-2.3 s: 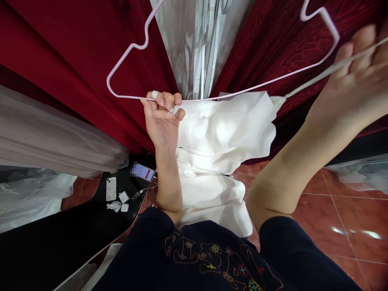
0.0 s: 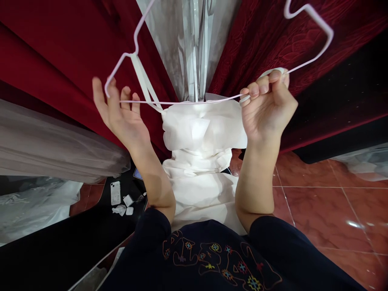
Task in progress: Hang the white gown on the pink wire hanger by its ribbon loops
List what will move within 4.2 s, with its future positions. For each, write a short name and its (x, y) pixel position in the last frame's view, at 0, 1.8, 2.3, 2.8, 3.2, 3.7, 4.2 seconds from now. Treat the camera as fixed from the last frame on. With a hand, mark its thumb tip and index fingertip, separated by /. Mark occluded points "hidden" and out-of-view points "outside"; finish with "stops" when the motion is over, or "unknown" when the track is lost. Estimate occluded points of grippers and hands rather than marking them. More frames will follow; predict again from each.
pink wire hanger: (209, 102) (215, 97) (219, 96) (211, 95) (211, 95) (219, 96) (212, 95)
left hand: (103, 95)/(104, 86) (118, 99)/(135, 111) (120, 100)/(140, 112) (118, 100)/(137, 113) (115, 102)/(140, 113) (126, 100)/(144, 112) (121, 101)/(141, 114)
right hand: (290, 73)/(274, 81) (282, 43)/(277, 4) (264, 42)/outside (293, 43)/(314, 9) (264, 61)/(270, 45) unknown

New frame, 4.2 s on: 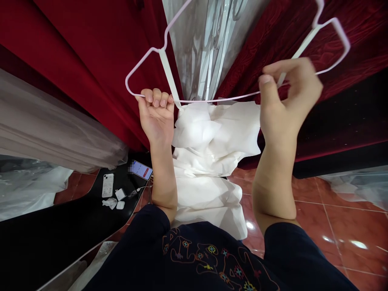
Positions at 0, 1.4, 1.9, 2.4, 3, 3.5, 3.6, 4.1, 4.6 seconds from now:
pink wire hanger: (229, 99) (218, 99) (226, 98) (226, 98) (238, 100) (232, 101) (231, 101) (244, 100) (239, 99)
left hand: (136, 91)/(154, 106) (116, 92)/(138, 79) (122, 96)/(154, 106) (125, 94)/(154, 106) (145, 103)/(144, 88) (159, 76)/(149, 49) (169, 70)/(166, 41) (164, 66)/(174, 60) (154, 66)/(157, 58)
right hand: (266, 81)/(264, 78) (248, 89)/(253, 101) (292, 67)/(320, 38) unknown

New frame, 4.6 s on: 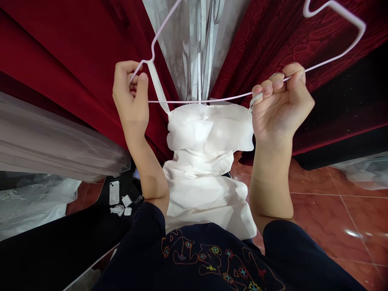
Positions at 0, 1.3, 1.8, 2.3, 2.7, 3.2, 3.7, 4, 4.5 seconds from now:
pink wire hanger: (226, 99) (219, 96) (217, 99) (217, 98) (216, 103) (207, 103) (205, 104) (209, 104) (195, 105)
left hand: (143, 78)/(144, 71) (124, 101)/(143, 111) (123, 101)/(141, 112) (124, 101)/(144, 111) (127, 106)/(150, 111) (165, 110)/(180, 114) (102, 112)/(152, 113) (67, 105)/(91, 81) (116, 105)/(154, 111)

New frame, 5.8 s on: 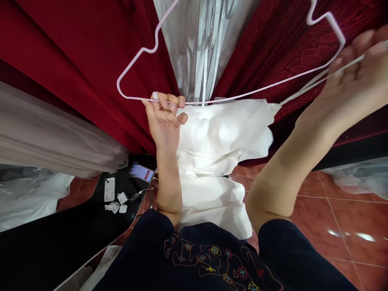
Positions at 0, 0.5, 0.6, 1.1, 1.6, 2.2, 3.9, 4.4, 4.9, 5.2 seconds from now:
pink wire hanger: (227, 99) (238, 100) (236, 103) (231, 101) (232, 101) (226, 100) (225, 99) (215, 102) (204, 102) (208, 101)
left hand: (135, 98)/(165, 108) (148, 95)/(170, 108) (149, 96)/(169, 103) (128, 98)/(123, 82) (162, 64)/(168, 67) (129, 66)/(135, 61) (138, 97)/(154, 111) (142, 106)/(154, 97) (57, 62)/(124, 43) (58, 87)/(90, 50)
right hand: (352, 66)/(360, 49) (318, 78)/(308, 81) (317, 77)/(304, 85) (324, 71)/(306, 83) (324, 72)/(304, 83) (318, 75)/(296, 86) (334, 72)/(302, 72) (222, 103)/(220, 109) (221, 101)/(218, 107) (219, 103)/(217, 108)

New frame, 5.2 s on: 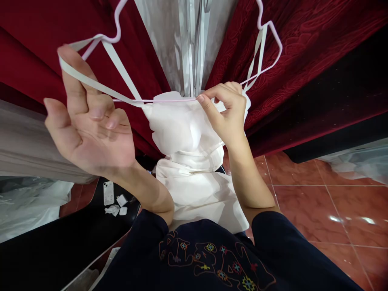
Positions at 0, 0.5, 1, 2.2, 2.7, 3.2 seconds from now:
left hand: (32, 97)/(56, 58) (104, 110)/(97, 91) (104, 99)/(142, 112) (106, 96)/(145, 113) (105, 94)/(141, 112) (106, 96)/(144, 110)
right hand: (201, 101)/(202, 105) (200, 100)/(199, 104) (199, 105)/(198, 108) (248, 63)/(252, 56) unknown

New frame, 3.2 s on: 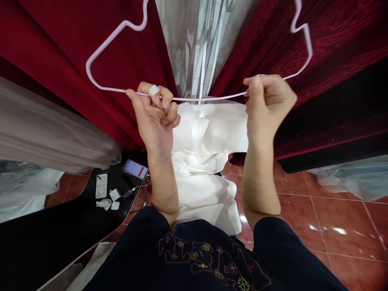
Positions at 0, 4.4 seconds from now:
pink wire hanger: (203, 99) (220, 96)
left hand: (120, 83)/(157, 102) (127, 75)/(138, 86)
right hand: (266, 79)/(250, 86) (277, 66)/(271, 56)

